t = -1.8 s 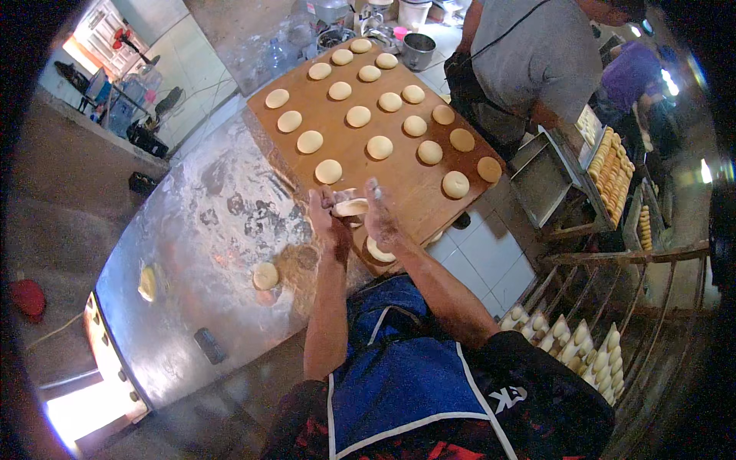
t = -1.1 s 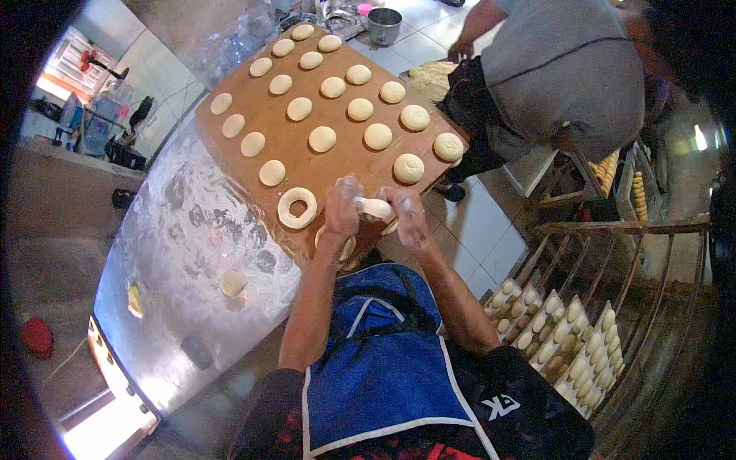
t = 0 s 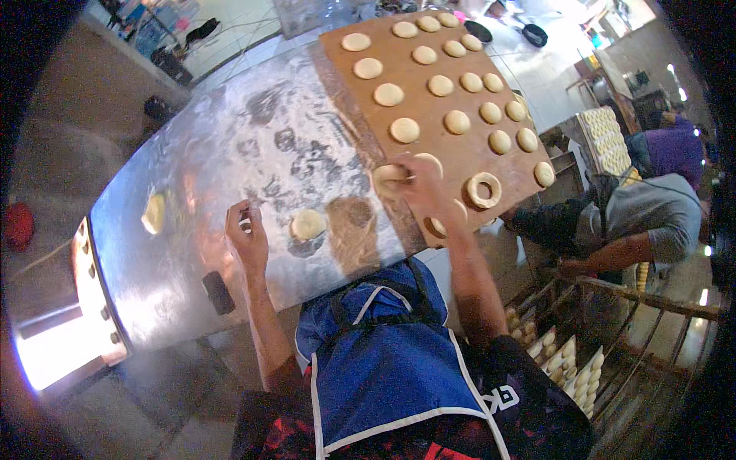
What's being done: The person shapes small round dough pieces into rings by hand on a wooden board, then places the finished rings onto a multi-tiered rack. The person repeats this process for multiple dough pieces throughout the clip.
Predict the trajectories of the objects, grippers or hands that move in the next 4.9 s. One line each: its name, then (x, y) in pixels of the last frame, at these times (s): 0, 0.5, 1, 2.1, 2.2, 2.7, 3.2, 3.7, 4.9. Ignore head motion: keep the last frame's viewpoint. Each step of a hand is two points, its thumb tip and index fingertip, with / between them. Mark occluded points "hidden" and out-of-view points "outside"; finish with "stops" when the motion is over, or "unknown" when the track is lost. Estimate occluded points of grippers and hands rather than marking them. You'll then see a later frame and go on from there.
round dough piece: (391, 179) (312, 201) (320, 220) (430, 183) (439, 182) (456, 179) (475, 150) (465, 152) (465, 152)
round dough piece: (499, 141) (499, 141) (499, 141) (499, 141) (499, 141) (499, 141) (499, 141) (494, 142) (317, 186)
left hand: (253, 205)/(252, 201) (314, 208)/(311, 200) (330, 217)/(326, 200) (388, 170)/(395, 160) (420, 169)/(416, 167) (433, 153)/(437, 164) (445, 123)/(442, 133) (458, 151)/(446, 136) (312, 193)/(312, 189)
right hand: (392, 187)/(394, 166) (330, 202)/(335, 185) (343, 195)/(334, 181) (440, 160)/(426, 175) (444, 160)/(431, 181) (452, 172)/(447, 174) (476, 152)/(479, 143) (498, 141)/(501, 127) (322, 192)/(323, 174)

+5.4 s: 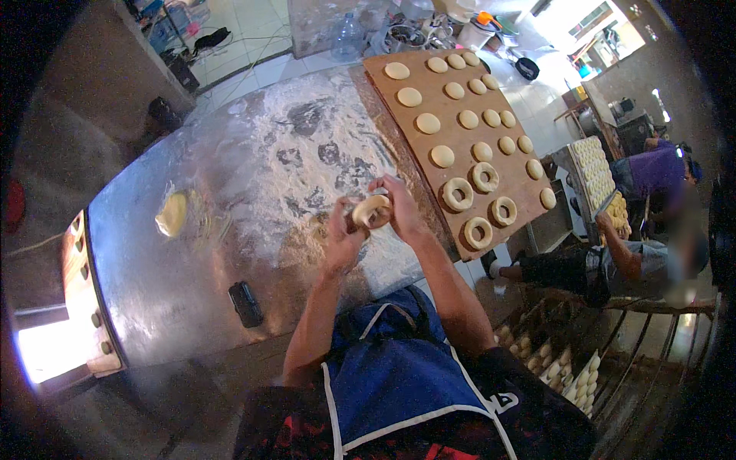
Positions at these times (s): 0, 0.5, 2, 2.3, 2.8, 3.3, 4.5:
round dough piece: (371, 212) (409, 200) (522, 202) (518, 202) (520, 200) (526, 204) (526, 204)
round dough piece: (547, 198) (547, 198) (547, 198) (544, 195) (546, 198) (535, 201) (383, 228)
round dough piece: (535, 169) (535, 169) (535, 169) (535, 169) (535, 169) (527, 171) (325, 207)
left hand: (368, 218)/(360, 202) (374, 185)/(389, 190) (517, 174)/(507, 179) (516, 194)/(508, 186) (515, 194)/(508, 187) (527, 168)/(526, 158) (382, 237)/(374, 228)
right hand: (378, 186)/(369, 192) (424, 183)/(413, 182) (531, 213)/(546, 203) (549, 194)/(554, 185) (522, 203)/(529, 196) (535, 206)/(539, 195) (387, 237)/(393, 215)

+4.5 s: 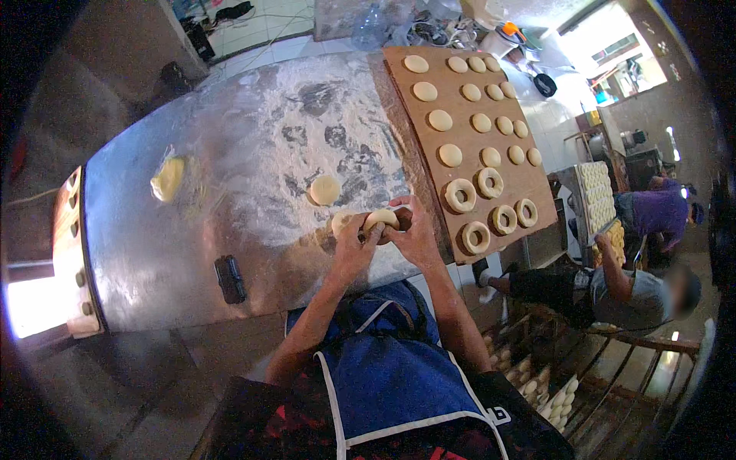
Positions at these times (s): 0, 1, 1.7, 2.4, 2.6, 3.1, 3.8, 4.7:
round dough piece: (381, 219) (435, 210) (502, 202) (540, 210) (555, 210) (545, 205) stops
round dough piece: (516, 155) (516, 155) (516, 155) (516, 155) (516, 155) (516, 155) (427, 170) (332, 172)
round dough piece: (534, 156) (534, 156) (534, 156) (534, 156) (534, 156) (534, 156) (517, 157) (379, 170)
left hand: (378, 228)/(371, 218) (405, 183)/(423, 190) (494, 178)/(493, 184) (533, 183)/(533, 197) (545, 181)/(542, 195) (535, 195)/(532, 190) (418, 170)/(406, 151) (378, 174)/(371, 167)
right hand: (383, 228)/(393, 206) (459, 188)/(437, 203) (515, 193)/(488, 202) (551, 210)/(531, 207) (553, 213)/(550, 214) (551, 187)/(555, 180) (497, 158)/(500, 145) (381, 177)/(393, 157)

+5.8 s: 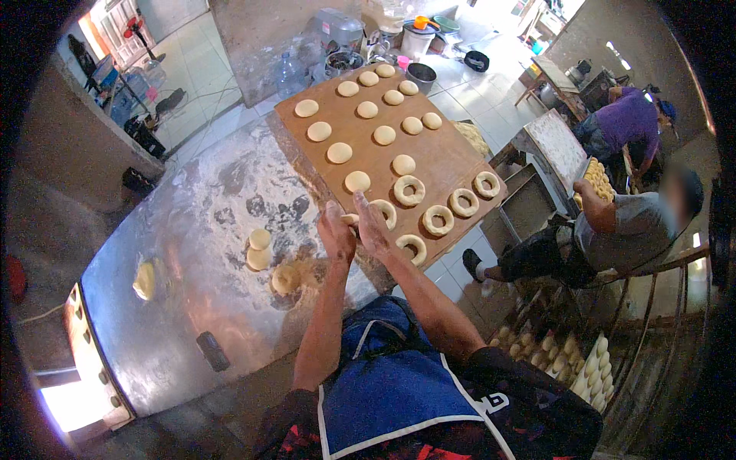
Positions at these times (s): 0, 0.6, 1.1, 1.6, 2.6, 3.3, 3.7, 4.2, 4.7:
round dough piece: (351, 220) (418, 192) (443, 184) (444, 174) stops
round dough piece: (404, 164) (404, 164) (404, 164) (404, 164) (302, 238) (281, 201) stops
round dough piece: (431, 120) (431, 120) (431, 120) (431, 120) (378, 156) (288, 236) (282, 246) (295, 246) (326, 221)
left hand: (330, 206)/(340, 214) (378, 173)/(400, 182) (428, 162)/(434, 177) (424, 158)/(417, 158) (309, 237)/(302, 228) (287, 236)/(282, 227) (282, 246)/(279, 237) (284, 246)/(273, 233) (299, 211)/(315, 213)
right hand: (358, 193)/(354, 209) (433, 178)/(416, 194) (453, 177)/(440, 191) (450, 173)/(461, 153) (383, 157)/(379, 145) (300, 243)/(299, 228) (290, 252)/(290, 226) (309, 217)/(303, 219) (330, 200)/(327, 202)

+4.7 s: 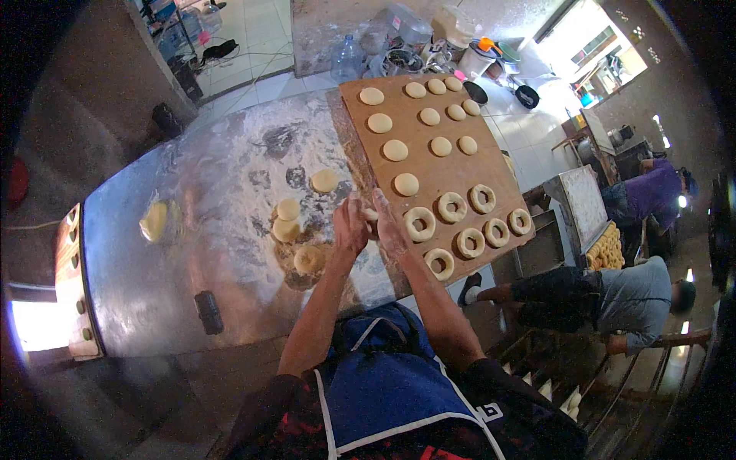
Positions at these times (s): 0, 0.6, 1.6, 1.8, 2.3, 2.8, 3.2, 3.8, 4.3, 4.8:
round dough piece: (368, 214) (439, 198) (509, 190) stops
round dough piece: (467, 145) (467, 145) (467, 145) (467, 145) (460, 145) (361, 191) (342, 205) (328, 224) (363, 219) (400, 201)
round dough piece: (406, 184) (406, 184) (406, 184) (406, 184) (404, 184) (321, 229) (311, 228) stops
left hand: (343, 196)/(357, 202) (421, 176)/(425, 185) (500, 162)/(490, 170) (499, 178)/(492, 176) (401, 183)/(391, 179) (327, 230)/(312, 219) (330, 223)/(316, 212) (329, 224)/(316, 213) (333, 210)/(338, 203) (380, 189)/(386, 193)
right hand: (379, 194)/(371, 194) (454, 183)/(435, 198) (516, 193)/(523, 185) (518, 198)/(528, 186) (462, 146)/(462, 138) (368, 199)/(363, 181) (349, 203)/(351, 192) (339, 232)/(338, 204) (387, 184)/(365, 201) (406, 183)/(398, 185)

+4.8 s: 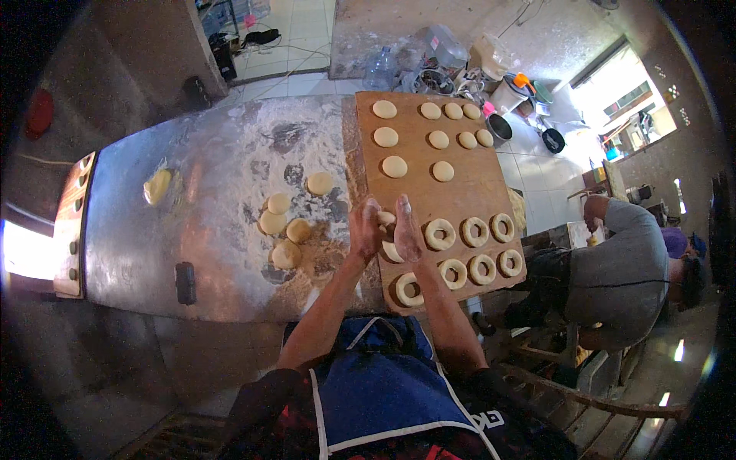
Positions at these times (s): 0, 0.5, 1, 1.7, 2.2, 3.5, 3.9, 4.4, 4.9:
round dough piece: (385, 217) (412, 214) (417, 213) (391, 204) stops
round dough piece: (443, 170) (443, 170) (443, 170) (443, 170) (435, 175) (325, 247) (325, 247) (325, 247) hidden
round dough piece: (394, 167) (394, 167) (394, 167) (394, 167) (394, 167) (310, 261) (305, 269) (325, 254) (357, 239)
left hand: (367, 201)/(374, 207) (390, 194)/(395, 202) (398, 187)/(398, 197) (370, 189)/(362, 188) (387, 171)/(377, 162) (310, 265)/(304, 255) (305, 270)/(303, 261) (304, 235)/(308, 231) (343, 225)/(348, 223)
right hand: (396, 201)/(390, 202) (418, 200)/(407, 212) (424, 195)/(416, 208) (416, 201)/(426, 177) (436, 177)/(441, 162) (319, 274)/(323, 260) (309, 280)/(312, 251) (356, 229)/(332, 243) (369, 222)/(362, 224)

